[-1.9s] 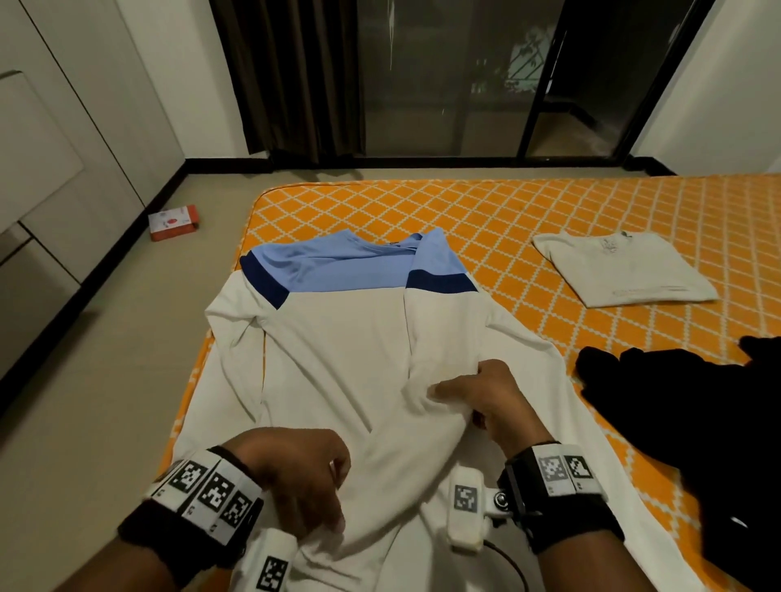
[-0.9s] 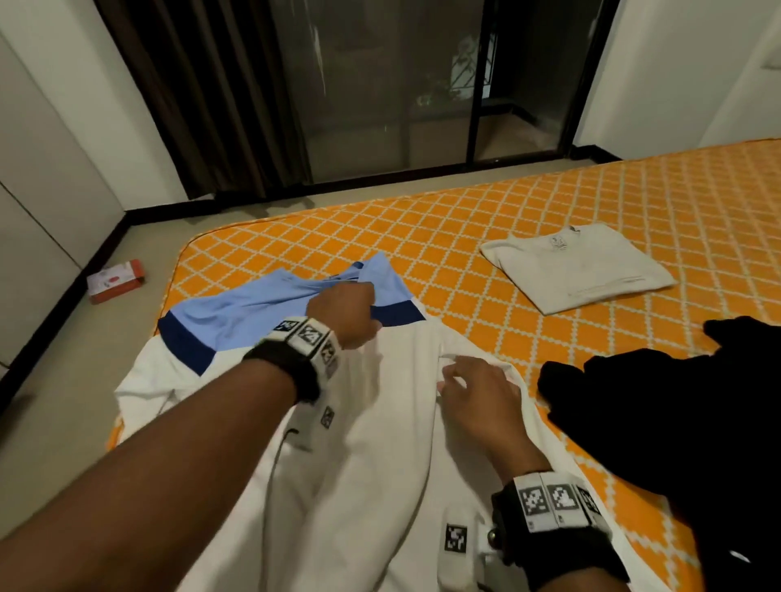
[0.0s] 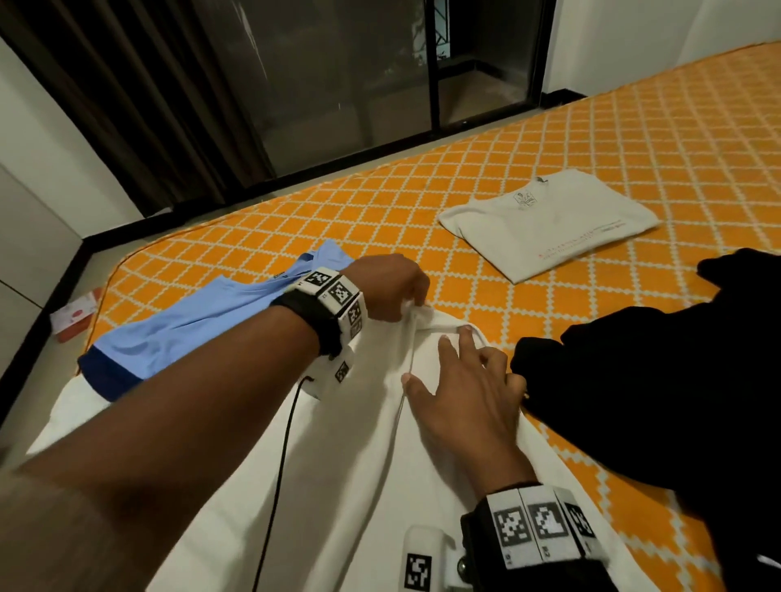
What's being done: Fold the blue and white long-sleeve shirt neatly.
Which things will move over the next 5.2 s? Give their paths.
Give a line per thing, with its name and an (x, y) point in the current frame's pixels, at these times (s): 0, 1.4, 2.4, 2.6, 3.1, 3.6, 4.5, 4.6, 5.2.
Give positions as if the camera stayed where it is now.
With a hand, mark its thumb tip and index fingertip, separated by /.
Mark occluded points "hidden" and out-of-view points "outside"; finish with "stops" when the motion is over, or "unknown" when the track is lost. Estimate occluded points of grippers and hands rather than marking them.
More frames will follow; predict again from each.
blue and white long-sleeve shirt: (360, 421) (343, 424) (345, 420) (329, 432) (269, 485) (262, 509) (262, 496) (267, 500) (270, 498)
left hand: (391, 308)/(413, 299) (381, 298)/(358, 256) (378, 301)/(338, 270) (315, 428)/(272, 431) outside/(238, 571) outside outside outside outside
right hand: (408, 374)/(440, 342) (372, 381)/(407, 349) (393, 372)/(419, 389) (361, 396)/(400, 411) (300, 501)/(358, 488) (280, 558)/(310, 531) outside outside outside

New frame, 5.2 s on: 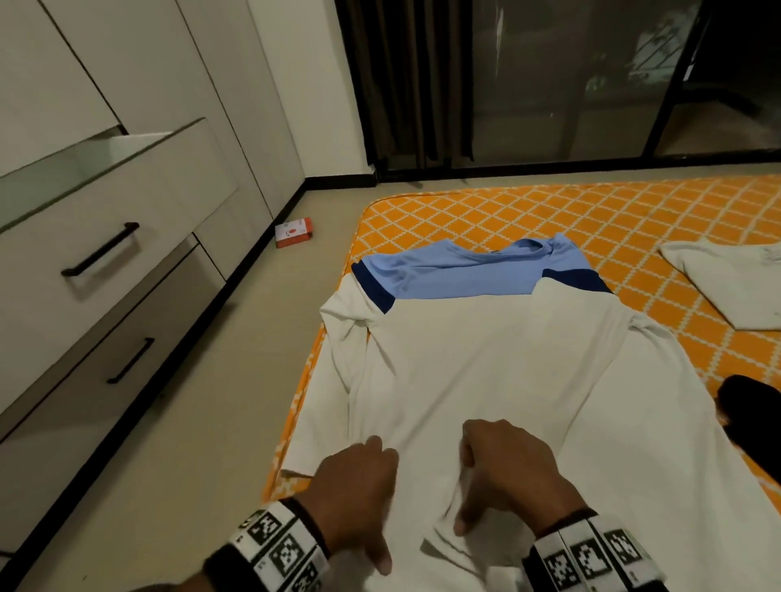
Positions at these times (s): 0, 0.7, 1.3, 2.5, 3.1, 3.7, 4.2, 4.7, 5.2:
blue and white long-sleeve shirt: (506, 391) (486, 371) (441, 361) (500, 374) (508, 380) (515, 384) (522, 403) (523, 393) (525, 402)
left hand: (380, 575)/(382, 481) (320, 383)/(296, 384) (416, 384)/(438, 352) (375, 323)/(383, 323) (405, 320)/(390, 325) (472, 356)/(432, 290) (533, 449)/(504, 434) (565, 499)/(538, 453) (539, 509)/(535, 509)
right hand: (455, 529)/(470, 457) (396, 422)/(417, 418) (400, 274)/(411, 279) (585, 434)/(631, 450) (598, 441)/(618, 434) (620, 499)/(654, 478) (644, 477)/(686, 491) (645, 474)/(673, 493) (680, 560)/(704, 547)

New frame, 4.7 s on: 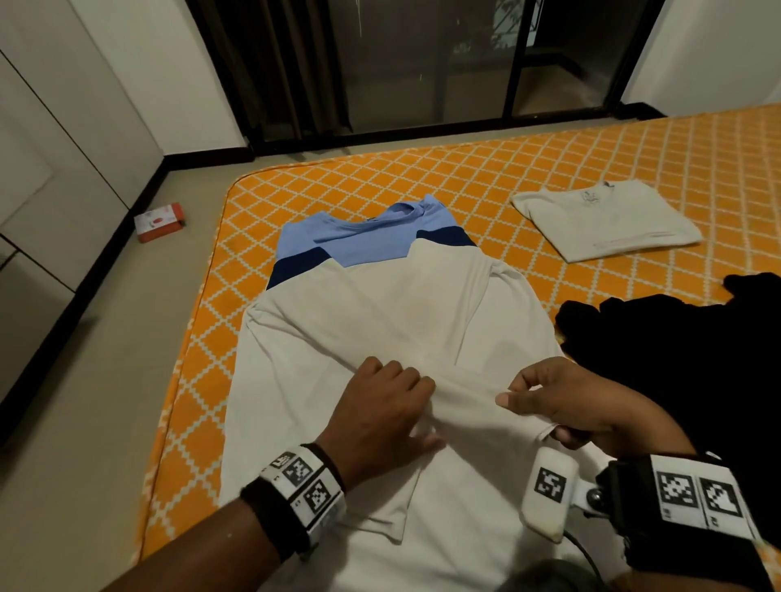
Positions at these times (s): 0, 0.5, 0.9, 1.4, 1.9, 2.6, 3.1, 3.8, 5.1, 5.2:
blue and white long-sleeve shirt: (397, 354) (403, 361) (396, 330) (392, 323) (398, 323) (408, 320) (418, 317) (441, 319) (419, 322) (416, 321)
left hand: (442, 441)/(417, 406) (420, 457)/(419, 457) (384, 399)/(365, 296) (310, 307)/(267, 267) (267, 307)/(246, 311) (410, 236)/(413, 239) (419, 216)/(426, 208) (484, 259)/(481, 233) (491, 379)/(486, 321) (485, 391)/(478, 338)
right hand: (499, 402)/(521, 411) (533, 463)/(549, 447) (411, 405)/(427, 368) (436, 416)/(439, 383) (417, 384)/(447, 369) (408, 345)/(435, 340) (419, 340)/(449, 336) (474, 336)/(487, 331) (658, 524)/(696, 536) (668, 532)/(694, 537)

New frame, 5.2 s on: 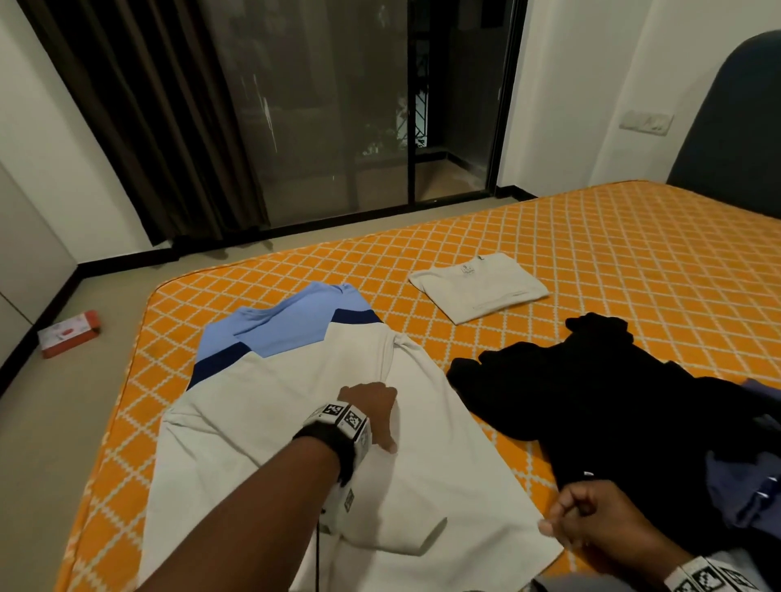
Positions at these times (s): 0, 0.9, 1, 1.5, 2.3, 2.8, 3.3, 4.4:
blue and white long-sleeve shirt: (323, 397) (373, 431) (371, 426) (346, 414) (304, 434) (302, 430) (296, 441) (281, 458)
left hand: (395, 448)/(387, 402) (394, 348)/(414, 320) (391, 342)/(411, 322) (372, 327)/(377, 322) (311, 351)/(298, 354) (336, 399)/(334, 333) (294, 406)/(300, 330) (201, 381)/(172, 383)
right hand: (543, 538)/(563, 537) (489, 518)/(529, 492) (486, 526)/(521, 487) (465, 505)/(470, 467) (342, 544)/(339, 542) (292, 532)/(320, 449) (298, 578)/(311, 459) outside

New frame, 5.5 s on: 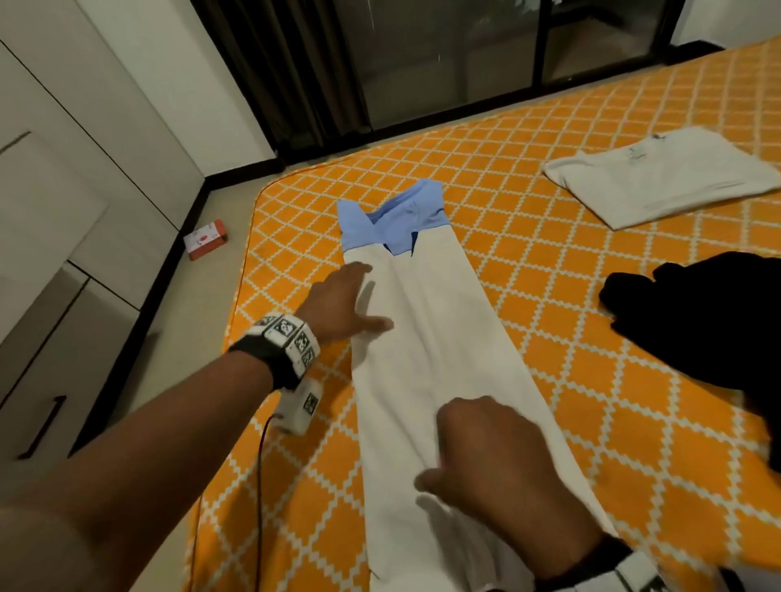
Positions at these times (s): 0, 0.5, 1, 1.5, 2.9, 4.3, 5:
blue and white long-sleeve shirt: (433, 354) (433, 348) (423, 370) (430, 378) (426, 372) (427, 393) (431, 392)
left hand: (393, 323)/(368, 266) (395, 480)/(381, 339) (397, 551)/(343, 554) outside (394, 510)/(393, 465) (378, 415)/(378, 453) (356, 359)/(360, 384)
right hand: (416, 483)/(455, 452) (401, 507)/(387, 496) (433, 499)/(477, 447) (474, 502)/(501, 446) (534, 439)/(497, 422) (498, 416)/(505, 408) (509, 354)/(505, 362)

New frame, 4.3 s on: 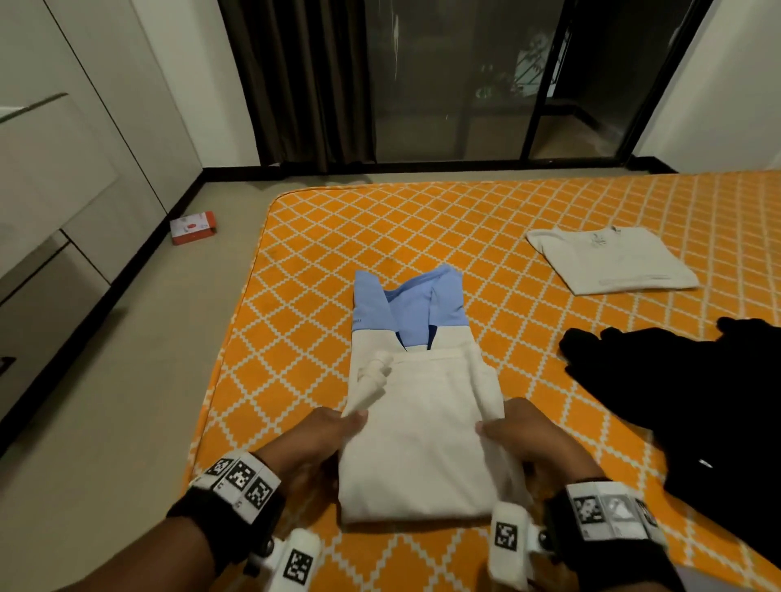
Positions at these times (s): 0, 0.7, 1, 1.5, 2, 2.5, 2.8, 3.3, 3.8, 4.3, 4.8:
blue and white long-sleeve shirt: (419, 397) (420, 397) (420, 403) (421, 398) (417, 391) (405, 398) (412, 418) (418, 416) (417, 409) (428, 377) (411, 413)
left hand: (376, 409)/(367, 444) (358, 361)/(357, 383) (330, 384)/(345, 357) (345, 407)/(364, 403) (353, 410)/(356, 411) (342, 416)/(332, 426) (343, 425)/(333, 426) (372, 432)/(340, 415) (361, 481)/(367, 422) (364, 355)/(365, 356) (363, 386)/(330, 350)
right hand: (472, 425)/(477, 421) (486, 377)/(482, 382) (505, 380)/(503, 356) (510, 419)/(465, 390) (479, 405)/(453, 392) (478, 405)/(499, 409) (500, 407)/(506, 428) (465, 413)/(492, 411) (439, 458)/(441, 415) (480, 372)/(493, 376) (449, 376)/(476, 350)

